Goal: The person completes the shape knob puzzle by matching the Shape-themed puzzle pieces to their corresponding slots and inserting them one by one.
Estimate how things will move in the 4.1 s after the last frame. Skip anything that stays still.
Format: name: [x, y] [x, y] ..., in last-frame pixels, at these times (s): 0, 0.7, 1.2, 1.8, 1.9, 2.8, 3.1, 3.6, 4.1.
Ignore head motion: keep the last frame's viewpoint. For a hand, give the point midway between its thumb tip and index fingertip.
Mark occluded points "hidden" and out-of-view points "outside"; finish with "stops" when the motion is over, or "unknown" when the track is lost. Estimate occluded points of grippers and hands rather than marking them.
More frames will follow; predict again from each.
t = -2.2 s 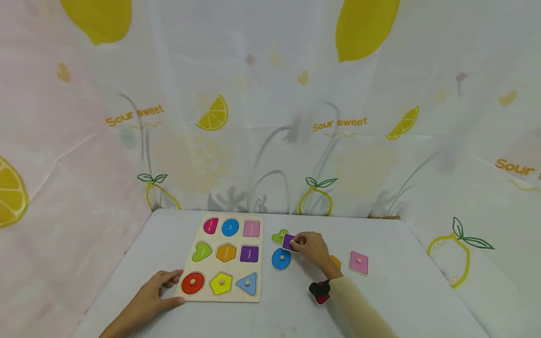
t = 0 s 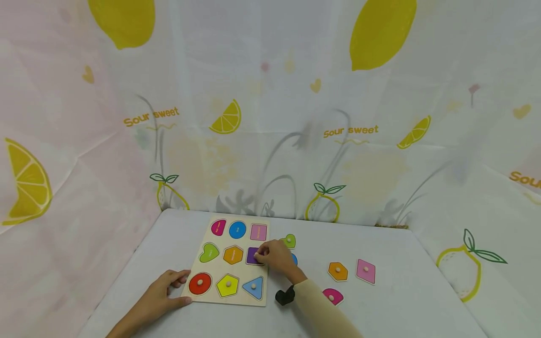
right hand: [251, 257] [252, 257] [278, 253] [311, 264] [316, 267] [333, 275] [334, 273] [334, 272] [329, 269]

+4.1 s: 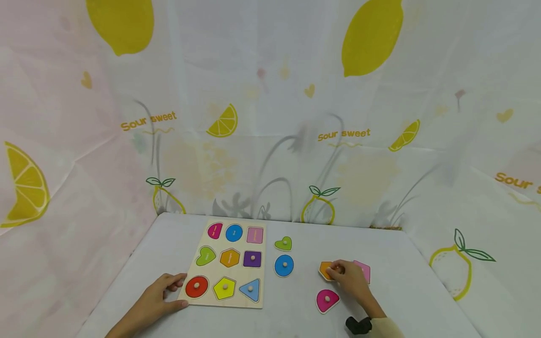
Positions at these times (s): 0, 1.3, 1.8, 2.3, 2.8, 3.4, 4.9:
orange hexagon puzzle piece: [329, 270] [310, 266] [299, 263] [287, 261] [277, 259] [264, 259] [238, 257]
right hand: [324, 271] [305, 266] [294, 263] [282, 262] [271, 261] [259, 259] [232, 257]

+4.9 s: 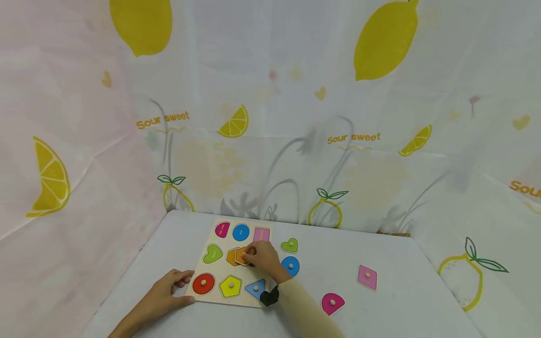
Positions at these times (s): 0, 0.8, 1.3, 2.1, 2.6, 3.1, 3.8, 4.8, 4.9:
right hand: [239, 256] [234, 256] [231, 256] [230, 257] [240, 250] [261, 243] [282, 244] [287, 246] [287, 246]

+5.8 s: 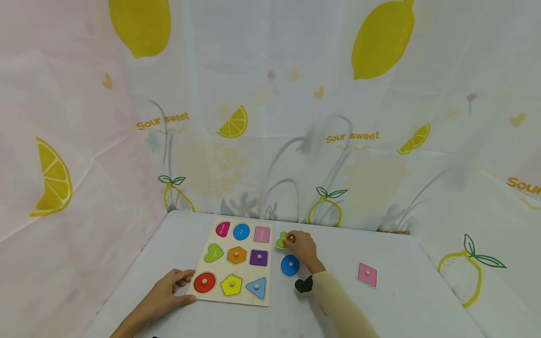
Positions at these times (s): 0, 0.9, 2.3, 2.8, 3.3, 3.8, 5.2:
green heart puzzle piece: [284, 240] [270, 241] [236, 246] [226, 248] [217, 251] stops
right hand: [281, 241] [265, 242] [232, 246] [222, 248] [212, 253] [209, 253] [241, 250]

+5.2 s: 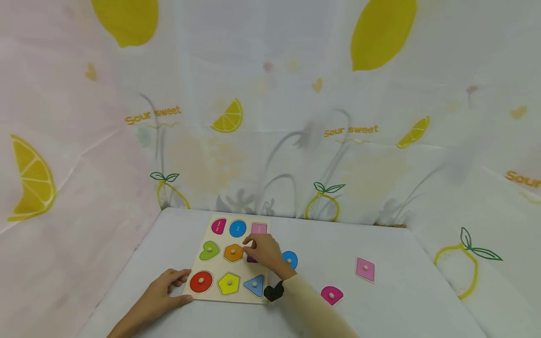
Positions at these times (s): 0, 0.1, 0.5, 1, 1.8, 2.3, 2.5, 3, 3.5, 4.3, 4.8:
pink rectangle puzzle piece: [365, 269] [365, 269] [365, 269] [365, 269] [365, 269] [365, 268] [366, 269] [365, 270] [366, 269] [357, 265] [347, 261]
right hand: [238, 248] [246, 249] [281, 254] [317, 260] [346, 265] [357, 267] [359, 268] [362, 269] [363, 268] [353, 264] [343, 260]

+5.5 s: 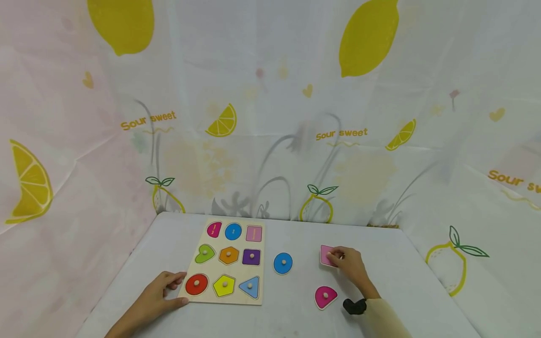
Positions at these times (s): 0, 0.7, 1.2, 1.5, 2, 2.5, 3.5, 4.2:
pink rectangle puzzle piece: [329, 256] [318, 252] [307, 251] [301, 250] [291, 249] [285, 246] [264, 241] [254, 235]
right hand: [325, 256] [312, 252] [301, 251] [296, 250] [286, 248] [279, 246] [257, 241] [248, 238]

